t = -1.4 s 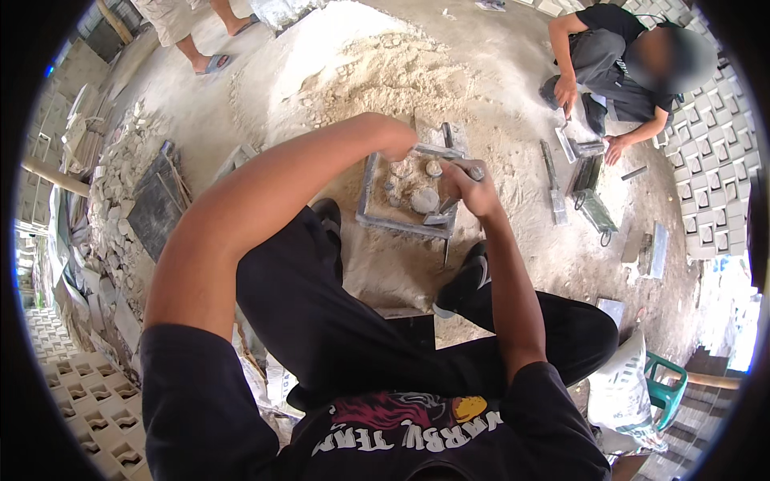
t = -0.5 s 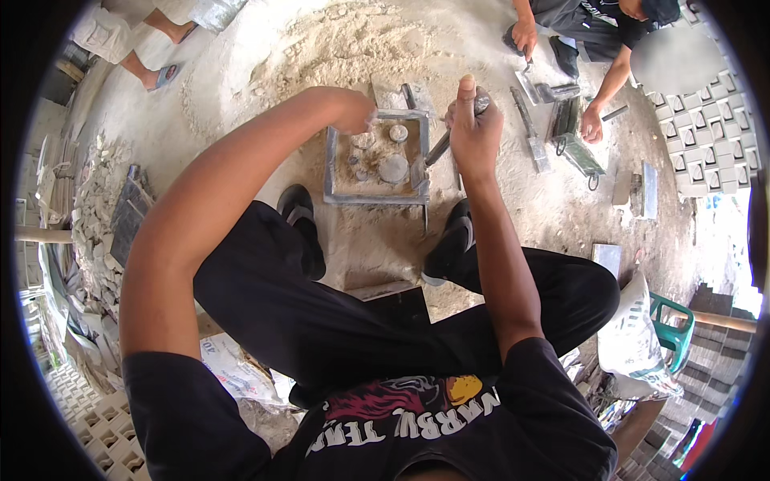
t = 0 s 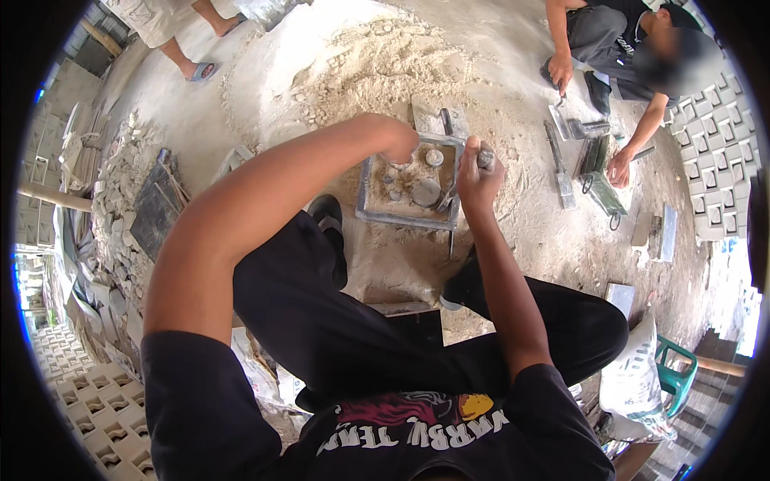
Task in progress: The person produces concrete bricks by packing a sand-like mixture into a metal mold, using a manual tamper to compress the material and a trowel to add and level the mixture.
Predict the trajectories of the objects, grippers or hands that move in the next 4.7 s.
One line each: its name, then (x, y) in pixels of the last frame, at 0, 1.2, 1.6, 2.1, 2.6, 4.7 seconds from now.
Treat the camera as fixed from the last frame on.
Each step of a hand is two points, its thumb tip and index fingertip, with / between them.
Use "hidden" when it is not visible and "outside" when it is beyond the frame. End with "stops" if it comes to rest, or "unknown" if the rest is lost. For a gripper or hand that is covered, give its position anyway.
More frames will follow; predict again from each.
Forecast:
T-shaped metal hand tamper: (458, 184) (471, 170) (467, 160) (468, 147) (473, 134) (460, 170)
left hand: (403, 164)/(398, 155) (394, 174)/(390, 162) (391, 174)/(385, 163) (384, 179)/(376, 167) (381, 185)/(374, 177) (397, 180)/(391, 170)
right hand: (472, 135)/(466, 161) (483, 118)/(477, 152) (477, 112)/(474, 145) (481, 95)/(479, 122) (492, 81)/(484, 100) (467, 118)/(465, 154)

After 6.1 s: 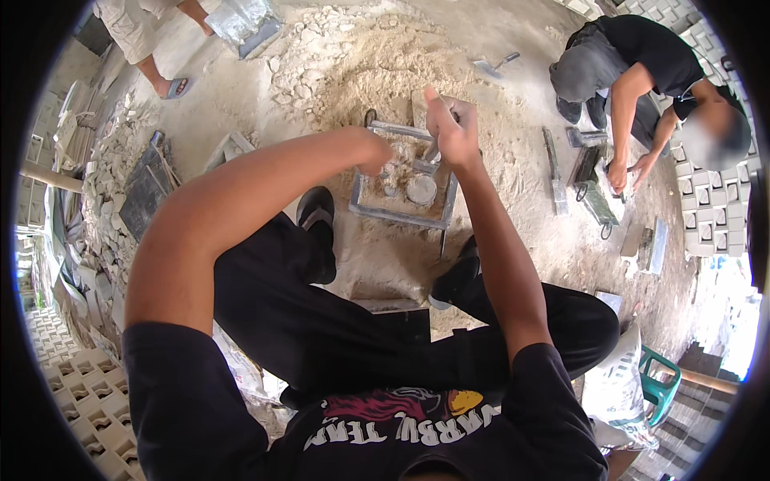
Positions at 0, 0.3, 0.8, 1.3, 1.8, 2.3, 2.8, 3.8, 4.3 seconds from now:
T-shaped metal hand tamper: (437, 143) (428, 144) (411, 145) (399, 140) (387, 142) (404, 139) (419, 150) (411, 165) (410, 168)
left hand: (376, 176)/(372, 168) (367, 170)/(362, 163) (373, 174)/(365, 168) (357, 174)/(354, 168) (340, 142)/(343, 139) (343, 146)/(349, 143) (354, 154)/(356, 151) (366, 152)/(373, 147) (370, 147)/(368, 135)
right hand: (428, 99)/(440, 136) (416, 105)/(433, 138) (405, 99)/(406, 124) (391, 85)/(401, 121) (369, 96)/(387, 125) (395, 97)/(412, 125) (424, 116)/(435, 146) (405, 114)/(400, 138) (400, 121)/(393, 135)

